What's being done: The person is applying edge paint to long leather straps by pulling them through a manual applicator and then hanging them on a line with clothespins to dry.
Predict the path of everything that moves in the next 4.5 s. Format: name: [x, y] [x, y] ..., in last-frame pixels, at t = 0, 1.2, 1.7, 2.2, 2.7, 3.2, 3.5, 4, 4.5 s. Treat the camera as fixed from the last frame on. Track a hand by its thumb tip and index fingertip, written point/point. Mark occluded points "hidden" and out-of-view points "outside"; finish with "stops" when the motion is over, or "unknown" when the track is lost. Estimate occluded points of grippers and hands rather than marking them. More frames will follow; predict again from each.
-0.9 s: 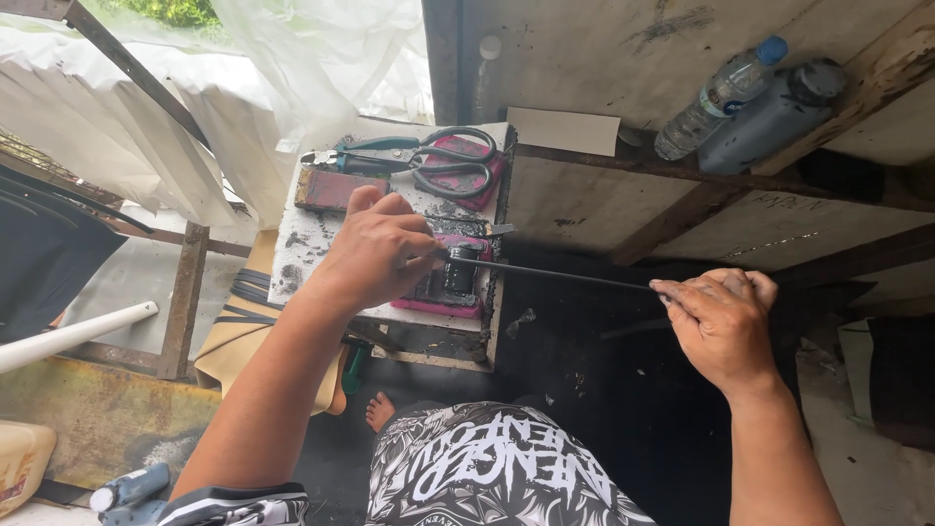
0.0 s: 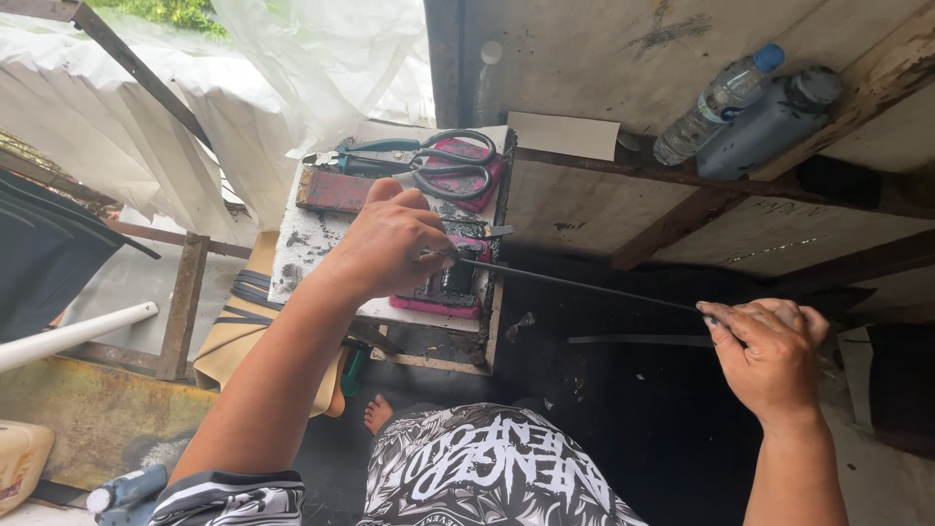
long black leather strap: [643, 298] [738, 325] [864, 322] [855, 376] [866, 463] outside outside outside outside
left hand: [455, 263]/[444, 263] [541, 285]/[530, 276] [628, 326]/[604, 327] [649, 341]/[624, 346] [697, 400]/[678, 393] outside outside outside unknown
right hand: [713, 318]/[703, 312] [819, 369]/[814, 354] [911, 423]/[914, 414] [911, 458]/[907, 439] [857, 511]/[846, 489] outside outside outside outside

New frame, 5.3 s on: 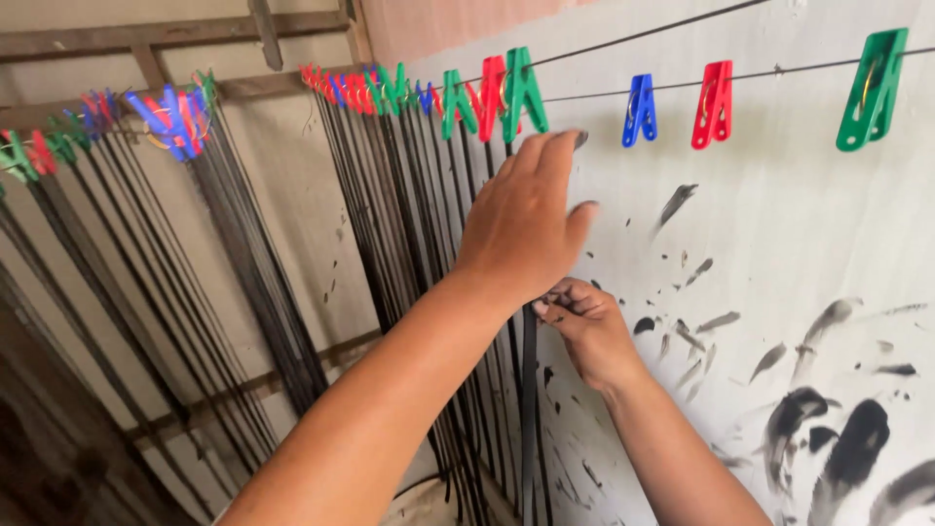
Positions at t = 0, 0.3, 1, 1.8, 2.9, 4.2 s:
long black leather strap: [529, 424] [540, 390] [559, 355] [581, 332] [572, 325] [551, 323]
blue plastic clothespin: [640, 110] [640, 110] [604, 112] [576, 134] [586, 108] [532, 105]
left hand: [588, 207]/[574, 137] [669, 161]/[627, 82] [534, 105]/[571, 105] [519, 102]/[544, 127] [586, 89]/[587, 77] [533, 99]/[514, 96]
right hand: [533, 302]/[535, 294] [545, 289]/[541, 276] [565, 260]/[565, 248] [572, 232]/[568, 221] [569, 219]/[561, 207] [560, 331]/[546, 320]

